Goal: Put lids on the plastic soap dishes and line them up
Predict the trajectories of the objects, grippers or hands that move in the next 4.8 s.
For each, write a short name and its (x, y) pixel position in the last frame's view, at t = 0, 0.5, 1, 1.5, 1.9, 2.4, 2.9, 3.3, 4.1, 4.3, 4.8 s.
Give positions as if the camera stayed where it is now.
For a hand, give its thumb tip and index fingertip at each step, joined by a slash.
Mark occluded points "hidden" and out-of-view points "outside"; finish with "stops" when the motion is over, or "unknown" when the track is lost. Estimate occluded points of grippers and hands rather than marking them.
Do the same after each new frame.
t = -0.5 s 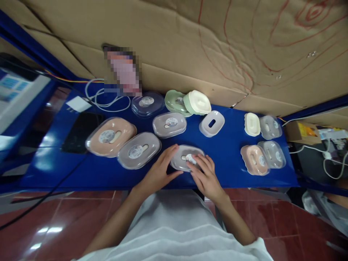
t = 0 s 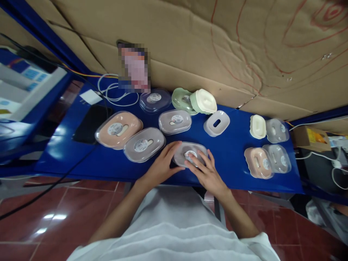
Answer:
lavender slotted soap dish tray: (190, 156) (190, 157) (232, 141) (242, 135) stops
cream soap dish base: (189, 157) (190, 157) (231, 141) (240, 135) stops
clear lid with round sticker: (190, 154) (191, 155) (233, 140) (242, 134) stops
lavender soap dish with clear lid: (175, 122) (175, 122) (176, 122) (199, 137) (202, 136) (208, 132) (212, 133) stops
clear lid with round sticker: (155, 99) (155, 99) (155, 99) (155, 99) (158, 99) (160, 111) (182, 141) (185, 153) stops
lavender slotted soap dish tray: (216, 123) (216, 123) (216, 123) (216, 123) (216, 123) (216, 123) (225, 116) (226, 129) (223, 156) (220, 163) (190, 186)
left hand: (184, 167)/(182, 143) (185, 167)/(184, 143) (170, 141)/(171, 128) (186, 143)/(191, 135) (156, 115)/(156, 99) (159, 111)/(156, 103) (174, 158)/(174, 149) (173, 169)/(183, 163) (205, 114)/(207, 108) (202, 119)/(206, 111) (200, 114)/(211, 97)
right hand: (196, 169)/(184, 163) (194, 169)/(186, 161) (231, 155)/(236, 143) (202, 151)/(199, 137) (204, 150)/(201, 137) (212, 129)/(210, 119) (217, 120)/(219, 118) (238, 138)/(233, 132) (213, 166)/(217, 158) (213, 178)/(215, 171) (195, 214)/(191, 200)

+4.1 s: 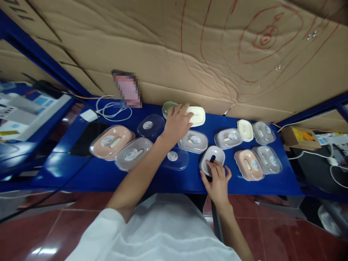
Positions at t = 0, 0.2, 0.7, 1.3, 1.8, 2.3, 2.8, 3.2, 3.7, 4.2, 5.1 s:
clear lid with round sticker: (175, 158) (175, 158) (175, 158) (175, 158) (175, 158) (175, 158) (169, 148) (176, 166) (180, 165) (180, 164) (210, 120)
clear lid with round sticker: (151, 126) (151, 126) (151, 126) (151, 126) (151, 126) (151, 126) (151, 126) (151, 126) (151, 126) (151, 126) (165, 134)
lavender slotted soap dish tray: (212, 160) (209, 167) (179, 192) (198, 161) (180, 166) (176, 167) (160, 180) (176, 169) (180, 167) (180, 165) (210, 121)
cream soap dish base: (196, 115) (195, 116) (194, 109) (171, 171) (181, 168) (177, 168) (163, 179) (176, 170) (180, 168) (180, 166) (210, 123)
left hand: (190, 122)/(192, 117) (189, 127)/(192, 120) (185, 122)/(193, 107) (166, 188)/(163, 163) (166, 177)/(174, 163) (166, 180)/(173, 170) (153, 193)/(158, 181) (170, 181)/(169, 161) (172, 179)/(176, 164) (171, 176)/(175, 161) (161, 142)/(166, 131)
right hand: (203, 171)/(206, 163) (203, 183)/(204, 176) (182, 221)/(179, 206) (197, 174)/(195, 167) (183, 180)/(178, 173) (180, 181)/(174, 173) (176, 163)/(176, 150) (189, 180)/(181, 169) (187, 182)/(182, 172) (188, 181)/(185, 170) (213, 127)/(210, 120)

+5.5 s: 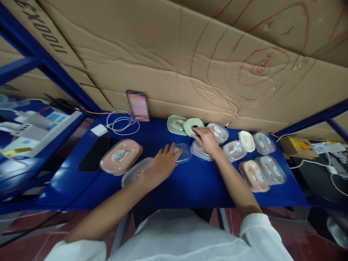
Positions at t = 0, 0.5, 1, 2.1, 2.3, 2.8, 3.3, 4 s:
clear lid with round sticker: (179, 153) (175, 143) (179, 150) (178, 149) (178, 149) (178, 149) (181, 148) (198, 169)
green slotted soap dish tray: (194, 127) (195, 174) (197, 172) (198, 171) (198, 172) (192, 172) (198, 176) (196, 171)
cream soap dish base: (246, 141) (246, 141) (246, 141) (184, 169) (197, 172) (193, 172) (199, 176) (197, 172)
left hand: (173, 162)/(181, 150) (167, 150)/(174, 140) (170, 158)/(179, 148) (190, 187)/(194, 179) (187, 184)/(193, 178) (185, 185)/(189, 182) (179, 156)/(183, 146) (190, 182)/(198, 178)
right hand: (193, 136)/(191, 129) (192, 191)/(187, 182) (243, 137)/(249, 140) (208, 187)/(211, 177) (211, 186)/(215, 177) (202, 183)/(198, 174) (208, 189)/(207, 176) (205, 185)/(208, 170)

